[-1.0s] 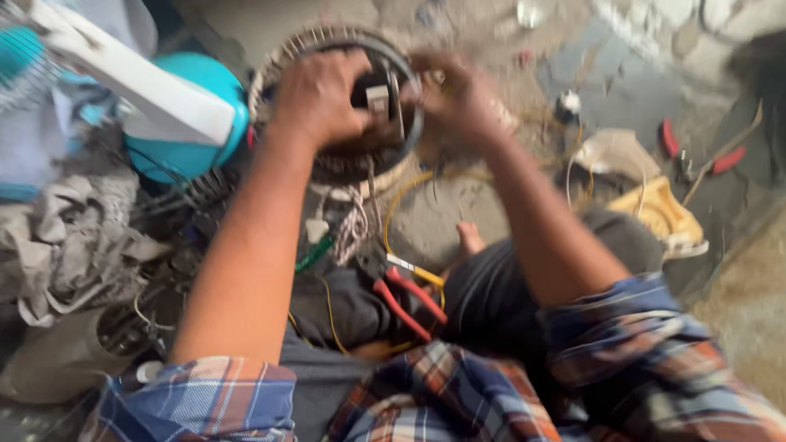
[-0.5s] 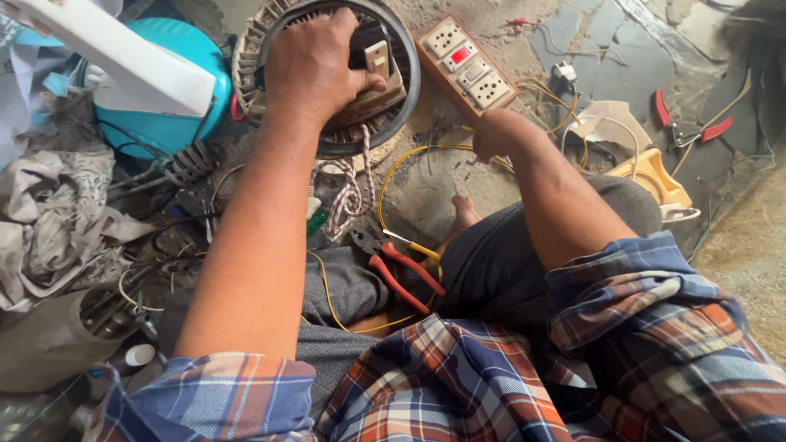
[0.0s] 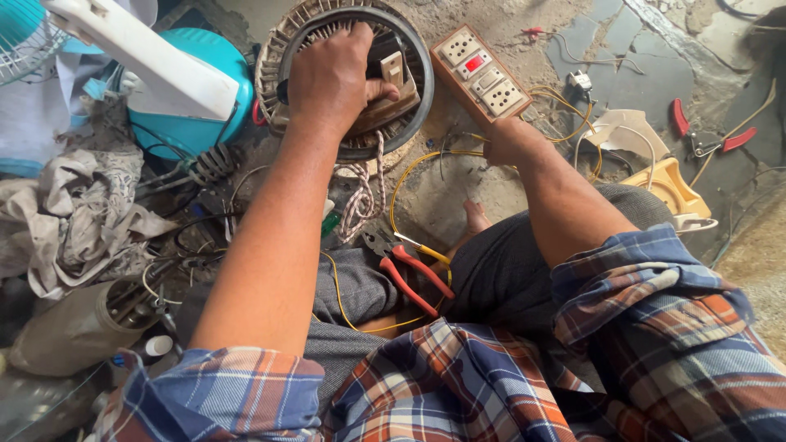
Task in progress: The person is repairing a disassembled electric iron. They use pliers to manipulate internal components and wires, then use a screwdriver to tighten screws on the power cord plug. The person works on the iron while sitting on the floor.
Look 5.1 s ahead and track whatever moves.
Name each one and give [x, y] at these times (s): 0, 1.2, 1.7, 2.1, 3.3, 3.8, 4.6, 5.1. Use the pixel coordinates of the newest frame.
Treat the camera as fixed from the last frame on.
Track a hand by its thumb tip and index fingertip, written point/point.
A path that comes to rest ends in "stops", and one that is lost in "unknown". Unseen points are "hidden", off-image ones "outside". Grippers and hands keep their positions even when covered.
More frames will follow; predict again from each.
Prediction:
yellow-handled screwdriver: hidden [536, 8] [468, 41] [451, 58] [450, 36] [448, 75] [427, 109] [422, 97]
left hand: [399, 95]/[357, 45] [404, 84]/[381, 22] [405, 80]/[388, 1] [404, 81]/[398, 37] [404, 78]/[397, 33] [410, 70]/[392, 32] [403, 64]/[387, 30] [402, 65]/[385, 27]
right hand: [490, 161]/[494, 149] [506, 48]/[513, 42] [429, 65]/[431, 55] [410, 81]/[417, 71] [407, 67]/[422, 64] [439, 68]/[434, 48] [422, 115]/[419, 80] [422, 85]/[421, 93]

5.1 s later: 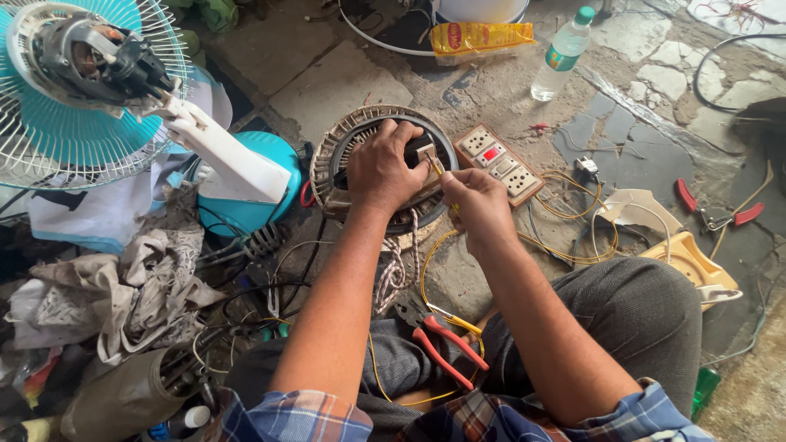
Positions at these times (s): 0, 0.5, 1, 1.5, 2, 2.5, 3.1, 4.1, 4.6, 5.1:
yellow-handled screwdriver: [446, 184] [446, 185] [447, 175] [450, 173] [457, 193] [454, 187] [437, 173] [448, 176] [461, 192] [483, 194]
black-handled electric iron: [398, 172] [396, 174] [394, 178] [393, 178] [391, 180] [389, 180] [381, 184] [394, 177] [397, 178] [400, 183]
right hand: [445, 175]/[444, 181] [442, 187]/[444, 173] [445, 177]/[453, 179] [452, 174]/[453, 180] [452, 171]/[445, 182] [447, 168]/[448, 183] [435, 186]/[447, 180] [444, 172]/[444, 178] [449, 169]/[447, 178] [479, 176]/[478, 178]

